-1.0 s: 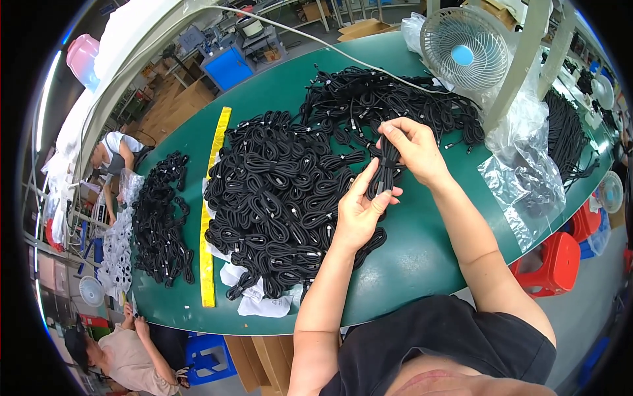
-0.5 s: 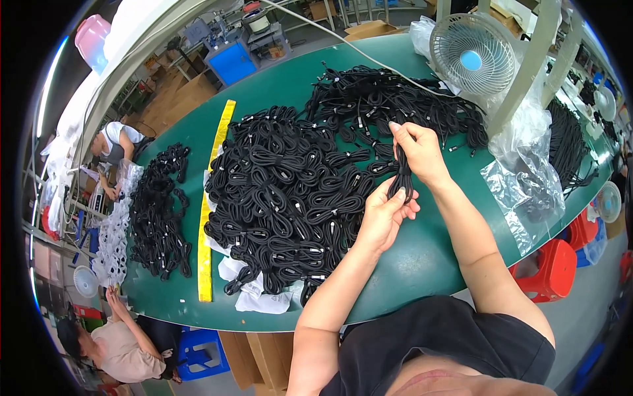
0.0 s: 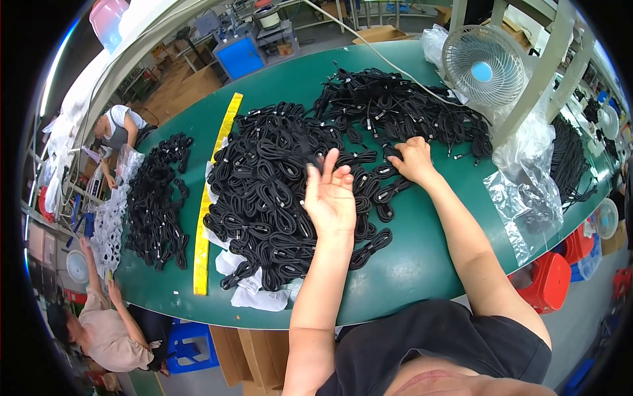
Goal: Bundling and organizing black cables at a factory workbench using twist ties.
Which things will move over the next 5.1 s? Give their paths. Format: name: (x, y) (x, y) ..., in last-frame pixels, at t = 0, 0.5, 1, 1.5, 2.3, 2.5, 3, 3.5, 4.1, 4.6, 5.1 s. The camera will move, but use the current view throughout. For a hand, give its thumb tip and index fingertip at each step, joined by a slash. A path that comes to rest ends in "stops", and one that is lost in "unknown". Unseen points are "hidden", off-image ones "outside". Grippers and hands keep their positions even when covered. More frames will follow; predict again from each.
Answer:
coiled black cable bundle: (393, 152) (361, 166) (367, 165) (377, 170) (388, 155) (380, 146) (341, 161) (357, 168) (364, 168) (392, 174) (411, 180)
left hand: (308, 168)/(325, 158) (352, 165)/(358, 148) (369, 171)/(370, 153) (368, 169)/(380, 158) (361, 174)/(362, 158) (340, 166)/(348, 153) (327, 162)/(333, 150) (361, 169)/(356, 158) (361, 169)/(369, 166) (360, 164)/(384, 176) (398, 182)/(408, 192)
right hand: (392, 160)/(398, 145) (384, 184)/(380, 162) (387, 182)/(389, 175) (391, 176)/(389, 152) (406, 149)/(407, 124) (396, 157)/(408, 124) (384, 175)/(384, 164) (380, 186)/(385, 184) (377, 186)/(380, 178) (390, 151)/(384, 141) (417, 125)/(402, 129)

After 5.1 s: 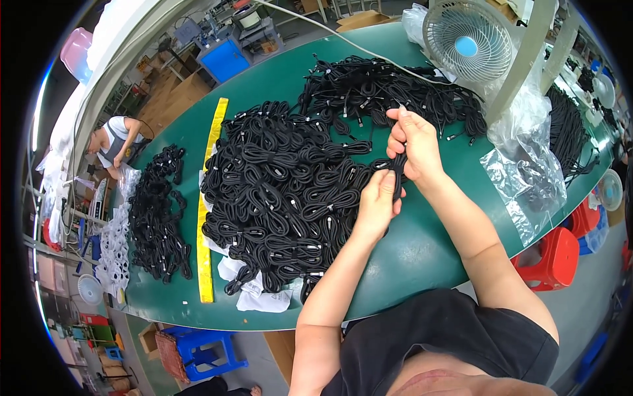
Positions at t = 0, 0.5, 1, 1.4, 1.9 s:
coiled black cable bundle: (398, 170) (389, 182) (420, 223) (420, 223) hidden
left hand: (388, 172)/(400, 180) (393, 197)/(381, 202) (377, 184)/(378, 186) (330, 162)/(344, 148) (347, 171)/(350, 147)
right hand: (402, 110)/(386, 116) (360, 141)/(363, 138) (350, 131)/(350, 127) (377, 184)/(376, 179) (392, 187)/(397, 180)

